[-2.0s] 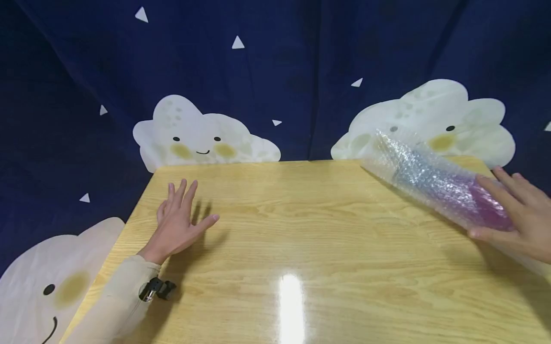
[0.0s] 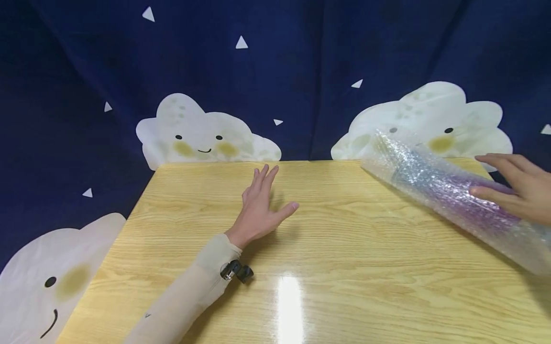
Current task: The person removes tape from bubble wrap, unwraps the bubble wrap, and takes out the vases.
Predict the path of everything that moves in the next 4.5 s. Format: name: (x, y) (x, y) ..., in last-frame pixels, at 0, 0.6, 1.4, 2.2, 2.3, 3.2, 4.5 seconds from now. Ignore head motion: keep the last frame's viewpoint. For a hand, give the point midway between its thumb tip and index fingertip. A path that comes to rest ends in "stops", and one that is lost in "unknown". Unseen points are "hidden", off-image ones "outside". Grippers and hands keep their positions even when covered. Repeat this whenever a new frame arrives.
left hand: (290, 184) (319, 185) (357, 195) (391, 192) (396, 192) (441, 191) (457, 185)
right hand: (476, 171) (474, 170) (468, 168) (463, 165) (463, 166) (461, 175) (461, 175)

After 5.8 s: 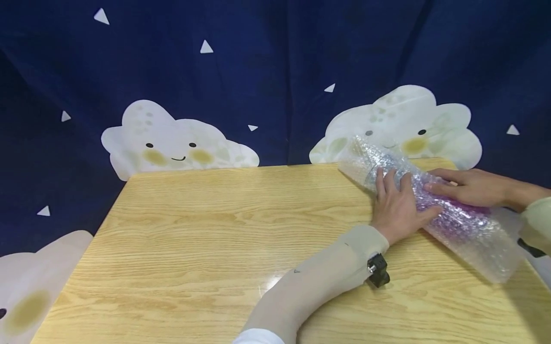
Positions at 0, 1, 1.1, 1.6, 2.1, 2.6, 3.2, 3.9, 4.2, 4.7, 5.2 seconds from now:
bubble-wrapped purple and blue vase bundle: (430, 202) (414, 210) (412, 211) (402, 215) (392, 223) (383, 230) (364, 240) (339, 247) (330, 248) (314, 252) (306, 253)
left hand: (427, 191) (410, 198) (407, 198) (395, 203) (388, 207) (378, 213) (360, 220) (336, 230) (328, 232) (314, 235) (308, 236)
right hand: (430, 180) (411, 190) (410, 191) (398, 198) (392, 203) (384, 211) (367, 220) (346, 228) (338, 232) (325, 239) (316, 243)

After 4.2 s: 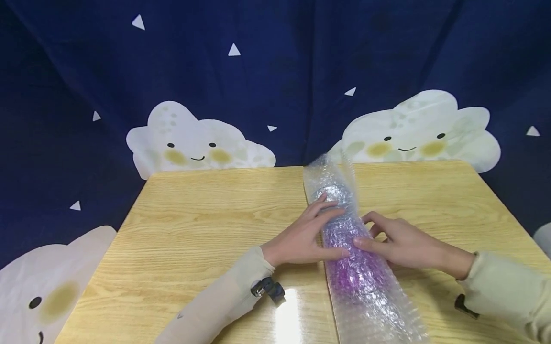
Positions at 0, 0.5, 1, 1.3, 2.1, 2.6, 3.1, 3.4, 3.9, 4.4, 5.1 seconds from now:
bubble-wrapped purple and blue vase bundle: (350, 247) (335, 250) (327, 251) stops
left hand: (349, 230) (336, 233) (329, 234) (327, 236) unknown
right hand: (359, 232) (346, 237) (337, 241) (335, 244) (337, 253) stops

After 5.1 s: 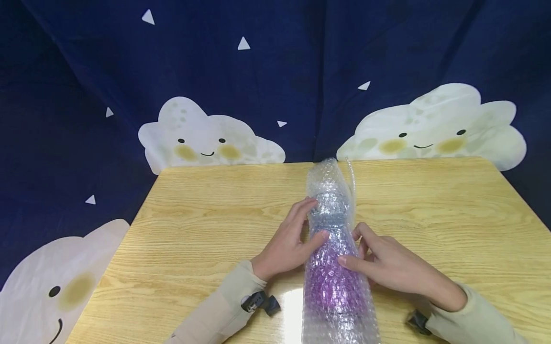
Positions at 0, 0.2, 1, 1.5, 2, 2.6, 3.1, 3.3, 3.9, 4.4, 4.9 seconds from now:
right hand: (349, 254) (349, 254) (348, 252) (348, 251) (347, 251) (350, 236) (348, 223) (345, 217) (343, 216) stops

